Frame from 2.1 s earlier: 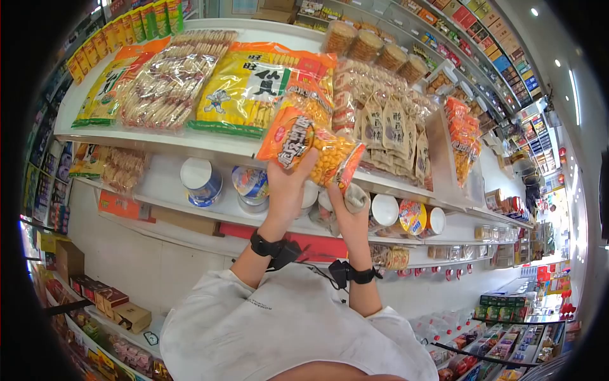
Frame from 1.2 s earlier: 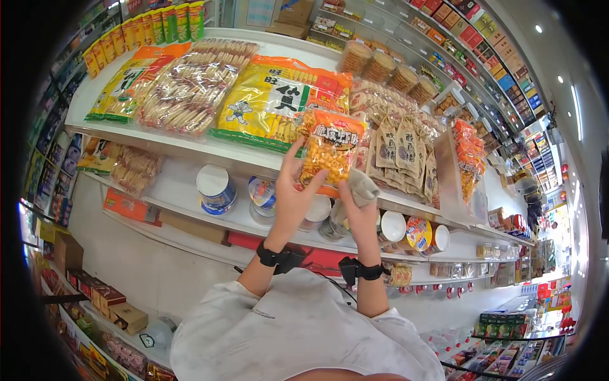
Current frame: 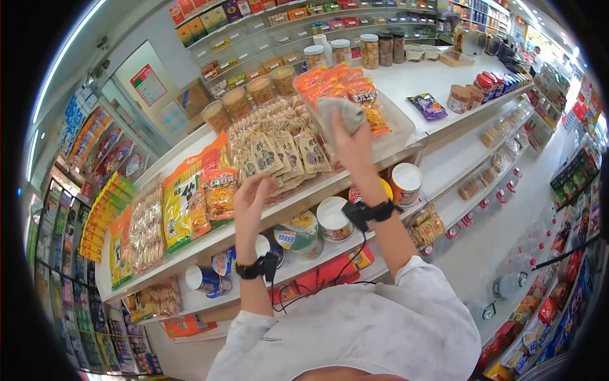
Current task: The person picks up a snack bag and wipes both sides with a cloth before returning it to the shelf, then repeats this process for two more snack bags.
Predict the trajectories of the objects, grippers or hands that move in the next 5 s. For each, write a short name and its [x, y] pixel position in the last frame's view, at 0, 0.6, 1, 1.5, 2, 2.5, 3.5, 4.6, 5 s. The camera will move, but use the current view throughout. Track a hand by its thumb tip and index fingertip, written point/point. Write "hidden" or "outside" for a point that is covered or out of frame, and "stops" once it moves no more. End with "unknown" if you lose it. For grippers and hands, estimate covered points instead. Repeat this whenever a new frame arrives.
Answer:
grey cleaning cloth: [340, 115] [348, 109] [400, 159] [354, 192] [251, 248] [231, 243] [225, 257] [230, 245] [245, 258]
orange snack bag: [326, 98] [340, 119] [353, 164] [325, 224] [245, 280] [219, 275] [210, 259] [225, 270] [228, 246]
left hand: [267, 182]/[269, 174] [322, 153]/[321, 148] [340, 169]/[326, 155] [305, 207]/[305, 198] [214, 266]/[223, 263] [200, 271]/[208, 259] [198, 269]/[194, 251] [189, 264]/[203, 247] [199, 268]/[204, 252]
right hand: [333, 113]/[336, 110] [348, 110]/[351, 102] [389, 155]/[384, 138] [338, 196]/[327, 192] [237, 247]/[240, 249] [224, 237]/[232, 232] [213, 260]/[213, 244] [222, 250]/[229, 231] [232, 262]/[231, 243]

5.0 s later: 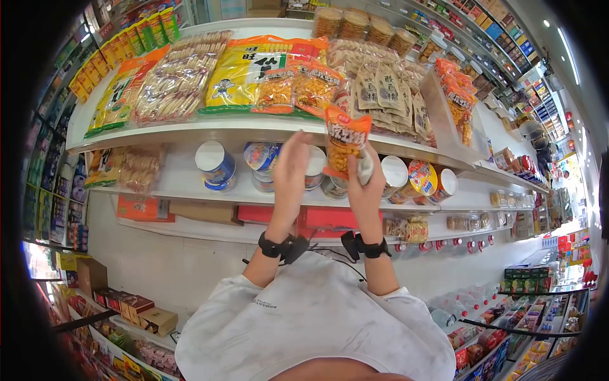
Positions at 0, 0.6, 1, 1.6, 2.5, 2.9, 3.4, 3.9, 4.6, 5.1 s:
grey cleaning cloth: [364, 167] [340, 175] [374, 172] [399, 182] [436, 177] [443, 170] [394, 119] [310, 107] [465, 166] [466, 126]
orange snack bag: [344, 145] [296, 158] [317, 143] [351, 135] [391, 160] [391, 167] [326, 98] [290, 83] [294, 77] [294, 77]
left hand: [303, 148]/[304, 133] [263, 145]/[283, 139] [317, 154]/[313, 141] [392, 153]/[376, 138] [419, 184]/[409, 162] [397, 177]/[394, 160] [318, 106]/[304, 89] [287, 99]/[285, 80] [396, 113]/[396, 117] [461, 156]/[454, 164]
right hand: [346, 163]/[354, 144] [330, 168]/[324, 167] [361, 164]/[359, 162] [394, 180]/[384, 173] [436, 171]/[427, 169] [438, 163]/[430, 160] [390, 109]/[393, 103] [304, 107]/[302, 92] [472, 163]/[471, 157] [468, 138]/[473, 133]

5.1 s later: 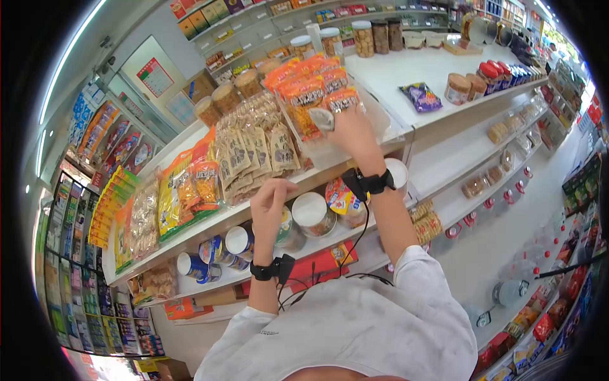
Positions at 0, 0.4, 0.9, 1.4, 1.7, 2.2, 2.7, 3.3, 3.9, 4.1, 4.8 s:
grey cleaning cloth: [322, 119] [320, 122] [341, 94] [217, 211] [250, 203] [223, 230] [174, 229] [199, 225] [225, 217] [223, 216] [217, 219]
orange snack bag: [304, 108] [304, 108] [314, 112] [201, 177] [212, 202] [194, 220] [185, 216] [192, 221] [200, 225] [198, 223] [193, 239]
left hand: [280, 182]/[293, 190] [278, 180]/[295, 192] [244, 197]/[263, 206] [212, 211]/[213, 190] [214, 210]/[219, 200] [188, 222]/[199, 214] [195, 232]/[189, 212] [213, 235]/[215, 218] [192, 227]/[203, 217] [193, 227]/[194, 213] [182, 232]/[198, 226]
right hand: [333, 128]/[341, 116] [338, 127]/[344, 118] [340, 108]/[345, 104] [220, 217]/[203, 193] [242, 202]/[255, 186] [211, 232]/[218, 223] [173, 232]/[170, 213] [192, 218]/[191, 210] [215, 207]/[218, 206] [211, 210]/[219, 205] [207, 209]/[215, 198]

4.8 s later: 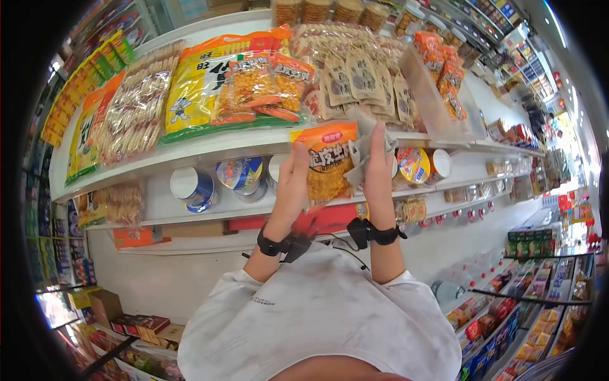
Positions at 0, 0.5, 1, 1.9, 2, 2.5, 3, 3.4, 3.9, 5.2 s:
grey cleaning cloth: [366, 148] [379, 144] [325, 151] [382, 177] [406, 167] [452, 191] [477, 180] [457, 200] [398, 186] [423, 169]
orange snack bag: [328, 162] [336, 162] [297, 140] [326, 141] [337, 146] [392, 160] [393, 159] [393, 175] [329, 145] [335, 168]
left hand: [302, 144]/[324, 143] [324, 154]/[325, 141] [288, 125]/[289, 117] [335, 137]/[350, 130] [351, 142]/[359, 132] [419, 150]/[413, 145] [427, 168]/[417, 155] [417, 182]/[406, 157] [348, 165]/[336, 161] [328, 173]/[330, 152]
right hand: [368, 129]/[362, 118] [367, 130]/[363, 126] [313, 154]/[326, 120] [370, 166]/[395, 138] [393, 161]/[413, 135] [445, 189]/[442, 190] [482, 177]/[470, 168] [449, 188]/[444, 184] [376, 178]/[371, 179] [405, 159]/[416, 145]

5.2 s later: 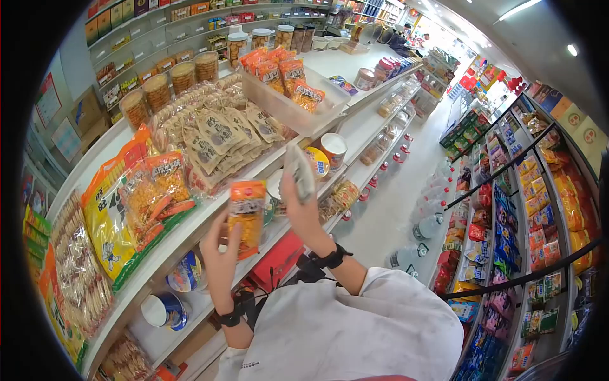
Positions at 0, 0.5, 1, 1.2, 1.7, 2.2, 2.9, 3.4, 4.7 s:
grey cleaning cloth: [300, 172] [297, 191] [240, 205] [218, 198] [171, 209] [221, 187] [320, 74] [315, 87] [336, 122]
orange snack bag: [245, 219] [281, 251] [203, 206] [181, 199] [163, 180] [162, 186] stops
orange snack bag: [306, 97] [306, 97] [306, 97] [306, 97] [306, 97] [306, 97] [306, 97] [310, 107] [338, 144]
left hand: [237, 230]/[228, 213] [268, 252]/[269, 240] [184, 231]/[174, 219] [190, 237]/[160, 227] [162, 215]/[155, 204] [182, 219]/[180, 214] [283, 162]/[279, 160] [303, 156]/[298, 155] [342, 151]/[325, 137]
right hand: [279, 178]/[282, 158] [281, 195]/[282, 190] [220, 207]/[222, 209] [200, 200]/[202, 205] [174, 213]/[161, 191] [220, 184]/[213, 163] [320, 77]/[318, 71] [316, 88]/[313, 86] [340, 143]/[330, 127]

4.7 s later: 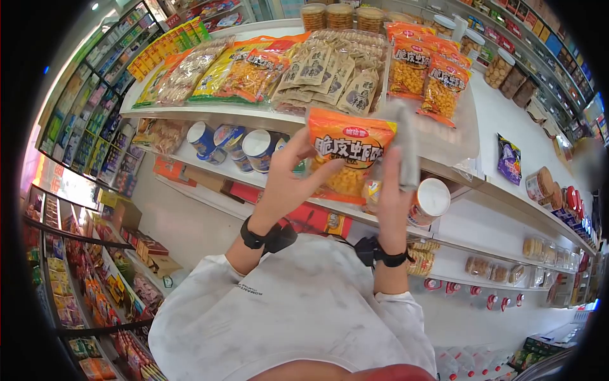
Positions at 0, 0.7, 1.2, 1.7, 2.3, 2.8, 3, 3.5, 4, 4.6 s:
grey cleaning cloth: [406, 148] [320, 145] [352, 139] [306, 165] [269, 161] [258, 123] [246, 107] [199, 126] [221, 107] [224, 104]
orange snack bag: [348, 156] [302, 138] [305, 152] [299, 143] [275, 126] [228, 119] [222, 100] [209, 99] [202, 108] [197, 99]
left hand: [336, 164]/[329, 127] [318, 163]/[302, 123] [278, 147]/[300, 136] [298, 154]/[306, 139] [250, 124]/[285, 117] [211, 107]/[224, 101] [210, 106]/[219, 97] [199, 100]/[216, 99] [187, 101]/[205, 101] [184, 100]/[202, 100]
right hand: [379, 171]/[394, 147] [322, 165]/[327, 136] [346, 140]/[341, 127] [299, 180]/[301, 137] [266, 174]/[266, 136] [240, 132]/[252, 132] [228, 117]/[243, 117] [204, 131]/[199, 103] [210, 116]/[223, 104] [213, 111]/[227, 94]

